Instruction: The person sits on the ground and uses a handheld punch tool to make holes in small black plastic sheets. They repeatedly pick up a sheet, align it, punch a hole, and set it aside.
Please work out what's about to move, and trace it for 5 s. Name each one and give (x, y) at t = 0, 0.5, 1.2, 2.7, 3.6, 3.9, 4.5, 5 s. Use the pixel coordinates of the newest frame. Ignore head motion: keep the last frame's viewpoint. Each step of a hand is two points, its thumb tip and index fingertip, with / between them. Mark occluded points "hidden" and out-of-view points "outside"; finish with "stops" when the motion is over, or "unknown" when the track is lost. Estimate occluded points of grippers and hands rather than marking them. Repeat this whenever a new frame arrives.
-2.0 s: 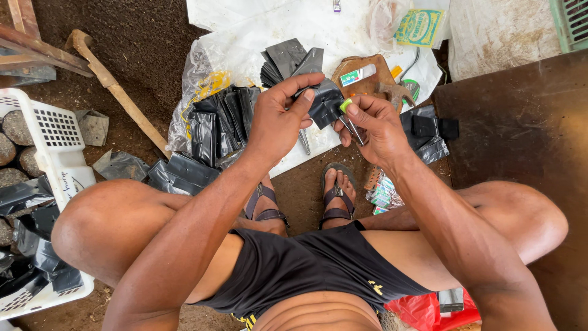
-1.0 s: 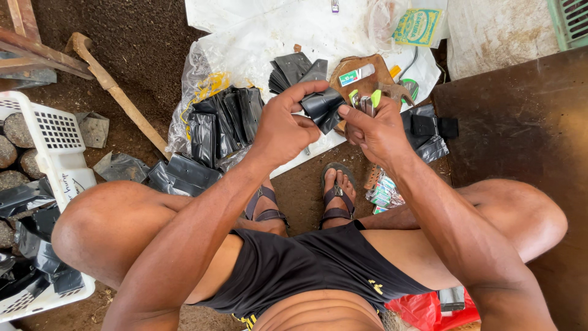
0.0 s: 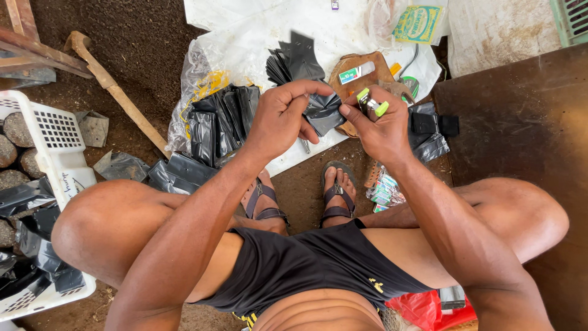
small metal stapler with green tips: (371, 104) (369, 105) (377, 106) (334, 131) (346, 123) (345, 122) (359, 109) (364, 105)
left hand: (304, 96)/(328, 93) (315, 102)/(327, 87) (323, 98)/(336, 87) (314, 100)/(326, 88) (311, 100)/(323, 87) (314, 100)/(325, 88) (318, 102)/(329, 89) (324, 105)/(335, 88)
right hand: (342, 109)/(349, 105) (341, 109)/(349, 108) (354, 101)/(354, 102) (337, 116)/(323, 119) (351, 106)/(338, 112) (350, 106)/(338, 111) (336, 116)/(340, 114) (343, 117)/(338, 107)

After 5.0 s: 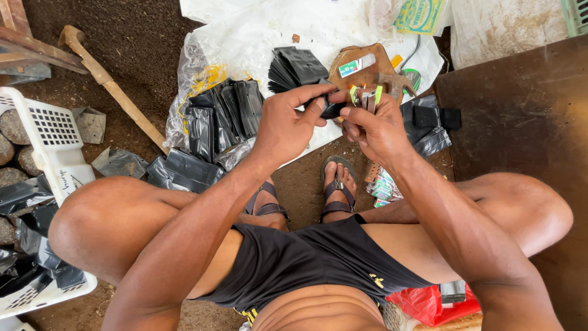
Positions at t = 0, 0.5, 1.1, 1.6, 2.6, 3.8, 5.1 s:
bundle of folded black plastic sheets: (305, 78) (301, 72) (303, 72) (308, 65) (291, 61) (304, 69) (299, 65)
small metal stapler with green tips: (366, 98) (372, 97) (381, 93) (370, 101) (329, 122) (330, 122) (344, 113)
left hand: (325, 99)/(336, 82) (309, 89)/(325, 81) (314, 94)/(329, 82) (315, 96)/(331, 84) (303, 81)/(317, 69) (313, 94)/(328, 83) (309, 95)/(327, 83)
right hand: (344, 111)/(340, 101) (345, 100)/(350, 100) (353, 91)/(356, 99) (341, 107)/(349, 108) (342, 107)/(322, 108) (333, 109)/(322, 107) (351, 98)/(340, 106)

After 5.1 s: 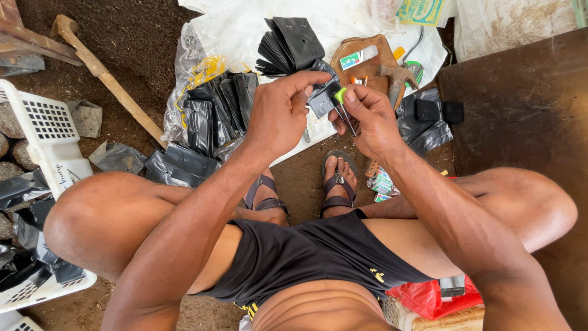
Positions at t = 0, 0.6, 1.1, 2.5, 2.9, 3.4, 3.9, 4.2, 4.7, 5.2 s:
bundle of folded black plastic sheets: (298, 59) (285, 54) (278, 52) (281, 58) (273, 56) (269, 42) (301, 43) (298, 28) (297, 42) (299, 53)
small metal stapler with green tips: (344, 109) (333, 115) (327, 133) (310, 131) stops
small metal stapler with orange tips: (358, 82) (358, 82) (358, 82) (372, 88) (344, 87) (320, 95) (324, 124) (322, 126) (271, 118) (268, 156)
left hand: (308, 89)/(326, 77) (298, 77)/(312, 65) (284, 62)/(296, 44) (279, 66)/(291, 55) (275, 67)/(290, 61) (289, 68)/(296, 57) (318, 99)/(318, 87) (305, 84)/(309, 72) (264, 53)/(290, 52) (286, 67)/(309, 70)
right hand: (351, 92)/(339, 101) (344, 101)/(328, 103) (323, 141)/(330, 124) (356, 91)/(366, 84) (338, 79)/(338, 74) (321, 92)/(327, 78) (323, 107)/(323, 79) (336, 100)/(344, 86) (305, 180)/(302, 147) (297, 104)/(300, 90)

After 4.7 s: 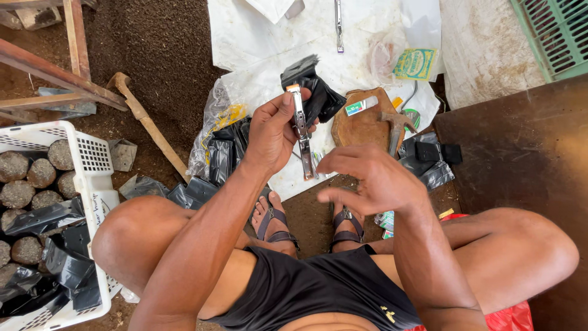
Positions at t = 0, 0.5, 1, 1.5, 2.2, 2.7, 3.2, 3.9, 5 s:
bundle of folded black plastic sheets: (313, 88) (315, 96) (310, 100) (307, 86) (313, 77) (302, 90) (296, 88) (281, 94) (265, 112)
small metal stapler with orange tips: (302, 132) (310, 147) (303, 153) (298, 138) (302, 130) (297, 143) (300, 143) (347, 110) (347, 153)
left hand: (287, 96)/(308, 96) (304, 107)/(322, 110) (300, 109)/(317, 117) (292, 94)/(312, 101) (291, 88)/(315, 92) (281, 92)/(304, 96) (283, 96)/(305, 96) (286, 102)/(301, 100) (279, 111)/(288, 112)
right hand: (321, 196)/(318, 168) (314, 135)/(317, 123) (311, 142)/(312, 135) (306, 158)/(310, 140) (309, 147)/(313, 132) (300, 154)/(303, 141) (302, 149)/(304, 142) (353, 127)/(357, 127) (344, 144)/(348, 140)

